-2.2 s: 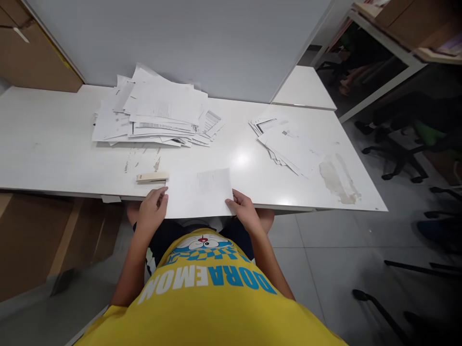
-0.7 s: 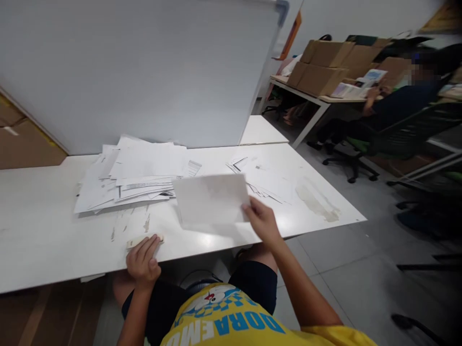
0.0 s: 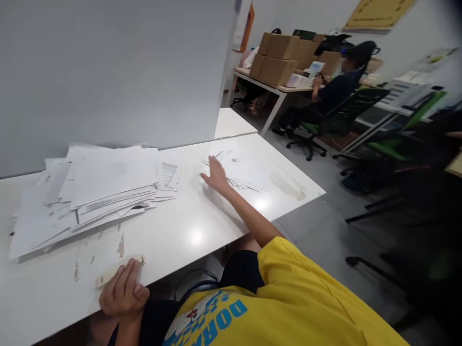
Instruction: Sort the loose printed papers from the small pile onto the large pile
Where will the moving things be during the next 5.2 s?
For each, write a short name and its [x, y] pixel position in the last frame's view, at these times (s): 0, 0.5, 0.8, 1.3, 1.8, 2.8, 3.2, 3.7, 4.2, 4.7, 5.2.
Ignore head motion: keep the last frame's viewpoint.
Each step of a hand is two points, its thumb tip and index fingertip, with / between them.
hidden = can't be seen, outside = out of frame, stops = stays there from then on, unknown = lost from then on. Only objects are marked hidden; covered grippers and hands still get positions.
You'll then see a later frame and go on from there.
white sheets with QR code: [242, 169] [250, 173] [253, 179] [244, 214] [231, 217] [222, 219] [223, 236] [194, 220] [193, 216] [200, 221] [187, 250]
left hand: [138, 287]/[137, 262] [134, 275]/[135, 257] [130, 274]/[135, 255] [193, 256]/[201, 239] [202, 249]/[201, 227] [207, 253]/[202, 230] [194, 247]/[179, 226] [177, 230]/[153, 210] [172, 233]/[165, 219] [174, 235]/[162, 219] [144, 288]/[134, 266]
right hand: [200, 175]/[208, 158] [265, 198]/[270, 188] [233, 182]/[235, 168] [228, 244]/[221, 220] [212, 247]/[205, 218] [222, 246]/[217, 224] [242, 244]/[225, 238] [214, 240]/[219, 211] [224, 211]/[223, 208] [226, 216]/[223, 208] [211, 238]/[207, 229]

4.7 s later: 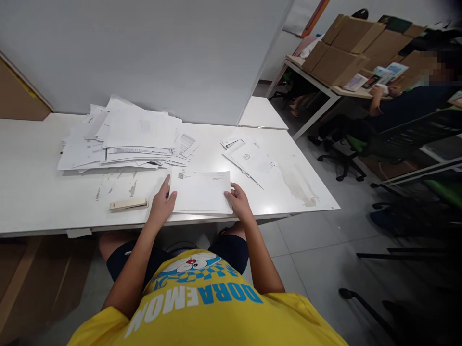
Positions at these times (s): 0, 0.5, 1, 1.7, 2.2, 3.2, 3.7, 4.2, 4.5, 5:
white sheets with QR code: [201, 192] [181, 211] [186, 210] [179, 216] [178, 213] [179, 215] [186, 209] [157, 109] [136, 131] [137, 129]
left hand: [175, 192]/[169, 177] [142, 220]/[138, 201] [138, 217]/[132, 199] [138, 218]/[130, 202] [136, 222]/[130, 207] [136, 227]/[135, 211] [136, 226]/[132, 209] stops
right hand: [224, 191]/[225, 185] [205, 203]/[204, 197] [209, 202]/[210, 197] [200, 205]/[200, 199] [198, 202]/[200, 198] [199, 202]/[199, 198] [209, 201]/[210, 194] [184, 117]/[186, 113] [160, 123]/[166, 120] [238, 175]/[244, 168]

